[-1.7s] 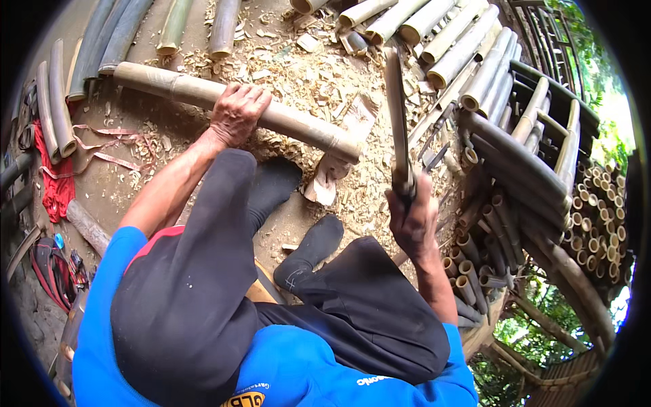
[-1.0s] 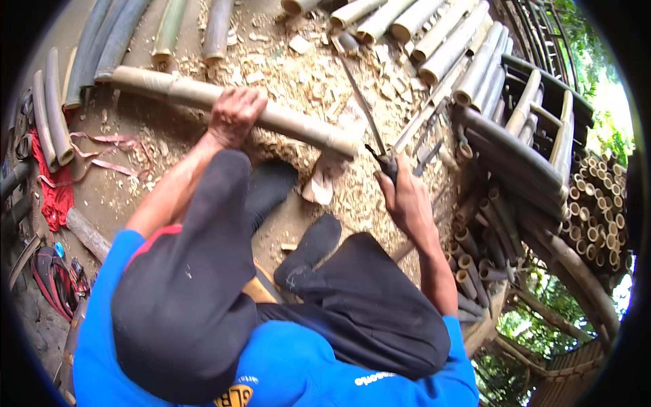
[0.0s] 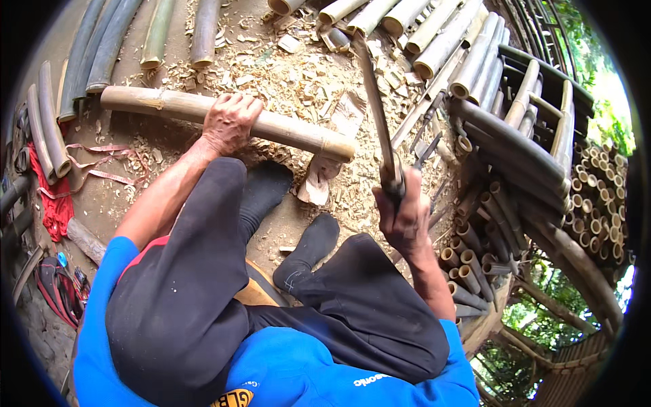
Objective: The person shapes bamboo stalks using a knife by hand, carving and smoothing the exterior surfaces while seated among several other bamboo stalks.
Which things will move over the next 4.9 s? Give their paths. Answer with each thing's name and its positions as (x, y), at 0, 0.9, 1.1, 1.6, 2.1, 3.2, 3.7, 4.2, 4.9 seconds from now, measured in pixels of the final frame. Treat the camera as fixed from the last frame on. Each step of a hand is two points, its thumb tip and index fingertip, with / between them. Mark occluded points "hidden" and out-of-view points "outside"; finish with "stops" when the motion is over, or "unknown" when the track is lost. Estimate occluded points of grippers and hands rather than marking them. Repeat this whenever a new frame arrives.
tan bamboo stalk: (230, 116) (225, 118) (240, 114) (224, 112) outside (252, 110) (246, 110) (255, 110) (249, 108)
long knife with black handle: (379, 120) (380, 130) (379, 153) (383, 182) (399, 187) (370, 141) (363, 129) (363, 142) (368, 154)
left hand: (253, 117)/(259, 106) (255, 118)/(252, 106) (257, 133)/(263, 110) (186, 95)/(187, 95) outside (248, 119)/(265, 99) (247, 120)/(259, 104) (254, 117)/(266, 104) (259, 116)/(268, 104)
right hand: (376, 183)/(392, 163) (376, 182)/(391, 165) (381, 189)/(392, 176) (365, 204)/(367, 201) (373, 208)/(382, 201) (378, 188)/(395, 167) (380, 181)/(395, 165) (380, 176)/(392, 169) (376, 173)/(389, 167)

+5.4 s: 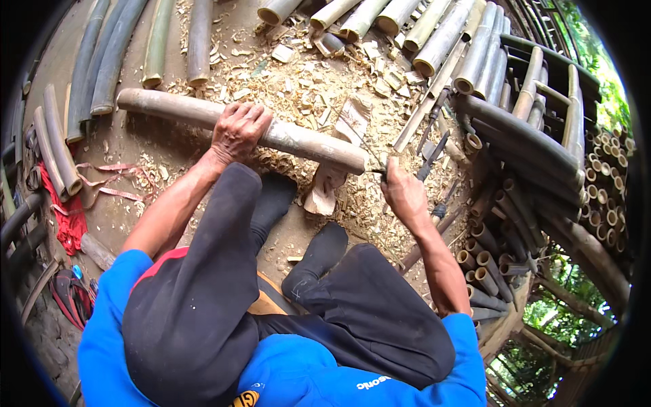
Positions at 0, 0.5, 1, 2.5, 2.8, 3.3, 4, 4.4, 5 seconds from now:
long knife with black handle: (368, 150) (355, 142) (347, 116) (377, 146) (368, 151) (375, 138) (362, 145) (374, 157) (373, 130)
left hand: (257, 124)/(265, 111) (243, 137)/(253, 123) (245, 132)/(254, 122) (254, 129)/(262, 117) (259, 123)/(266, 110) (259, 124)/(263, 114) (251, 129)/(259, 117) (258, 127)/(265, 116) (253, 126)/(258, 116)
right hand: (383, 177)/(392, 167) (375, 175)/(385, 158) (371, 173)/(387, 155) (391, 182)/(402, 173) (382, 181)/(394, 172) (388, 184)/(403, 176) (376, 180)/(386, 164) (386, 180)/(394, 166) (386, 174)/(399, 162)

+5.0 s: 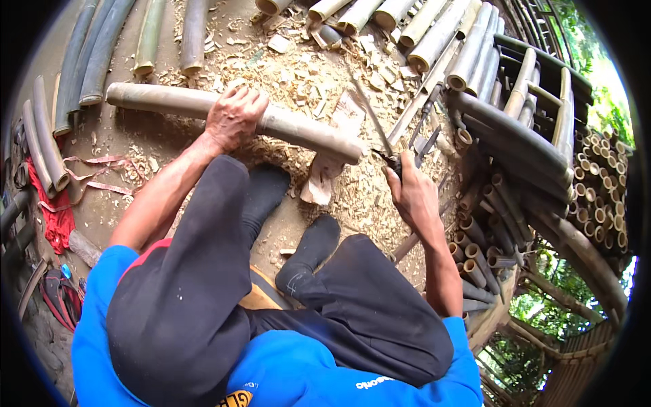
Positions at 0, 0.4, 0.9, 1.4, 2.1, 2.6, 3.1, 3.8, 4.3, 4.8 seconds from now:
tan bamboo stalk: (239, 114) (243, 112) (237, 113) (245, 114) (240, 109) (320, 129) (316, 135) (311, 139) (316, 135) (316, 134)
long knife with black handle: (377, 126) (381, 135) (365, 114) (389, 120) (365, 211) (401, 198) (340, 134) (382, 124) (387, 113) (407, 122)
left hand: (255, 115)/(261, 105) (252, 123)/(264, 101) (244, 111)/(248, 102) (255, 108)/(258, 101) (195, 109)/(210, 80) (281, 160)/(276, 128) (285, 164)/(277, 137) (296, 171)/(279, 133) (299, 160)/(278, 139) (280, 178)/(276, 151)
right hand: (388, 170)/(401, 159) (391, 173)/(404, 168) (379, 172)/(396, 155) (390, 180)/(402, 163) (357, 218)/(371, 219) (391, 198)/(384, 200) (353, 165)/(366, 164) (373, 147)/(376, 155) (384, 138)/(382, 147) (406, 137)/(398, 144)

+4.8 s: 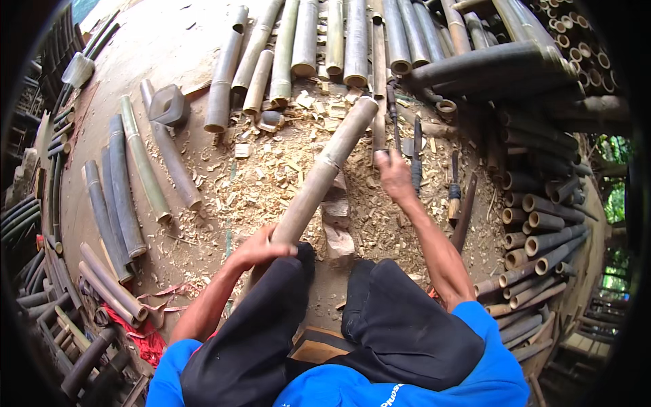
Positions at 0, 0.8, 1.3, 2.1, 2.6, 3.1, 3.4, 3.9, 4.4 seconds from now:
tan bamboo stalk: (305, 203) (285, 183) (222, 154) (231, 184) (231, 187) (226, 187) (227, 184) (229, 184) (232, 185)
long knife with black handle: (372, 140) (383, 188) (361, 157) (279, 170) (263, 162) (316, 154) (267, 150) (311, 142) (308, 151)
left hand: (293, 254)/(287, 233) (213, 250)/(224, 248) (142, 182)/(131, 147) (170, 231)/(142, 209) (173, 224)/(145, 203) (170, 236)/(137, 209) (173, 236)/(141, 202) (184, 235)/(135, 210) (179, 234)/(136, 205)
right hand: (379, 154)/(380, 163) (372, 221)/(379, 220) (361, 195)/(370, 180) (310, 199)/(315, 186) (318, 190)/(323, 183) (334, 186)/(341, 178) (310, 185)/(316, 170) (320, 179)/(329, 165) (326, 177)/(330, 169)

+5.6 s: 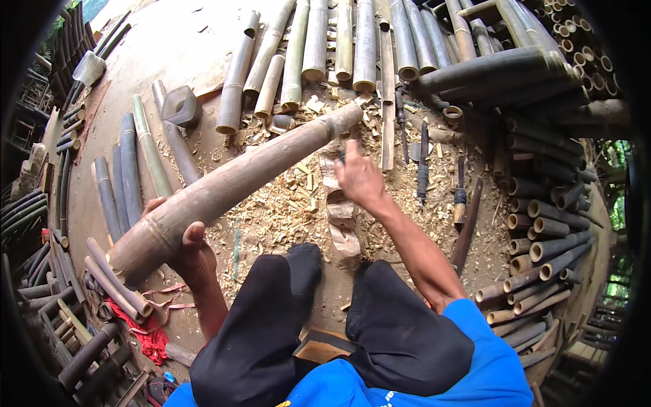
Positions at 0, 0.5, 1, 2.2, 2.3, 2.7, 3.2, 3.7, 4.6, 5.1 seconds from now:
tan bamboo stalk: (244, 176) (252, 172) (253, 167) (287, 167) (297, 148) (334, 119) stops
long knife with black handle: (338, 137) (346, 137) (344, 135) (391, 175) (392, 173) (366, 161) (328, 176) (314, 183) (335, 156) (330, 171)
left hand: (192, 223)/(155, 197) (182, 216)/(169, 206) (182, 228)/(167, 213) (246, 263)/(233, 253) (260, 262)/(248, 247) (306, 207)/(314, 188) (309, 214)/(312, 212) (312, 205)/(319, 216) (316, 214)/(322, 216) (315, 213)/(323, 222)
right hand: (344, 163)/(349, 153) (354, 156)/(357, 152) (346, 151)/(352, 145) (385, 216)/(390, 217) (385, 216)/(391, 214) (367, 203)/(374, 195) (346, 199)/(360, 195) (338, 206)/(354, 199) (352, 186)/(366, 190) (348, 196)/(362, 192)

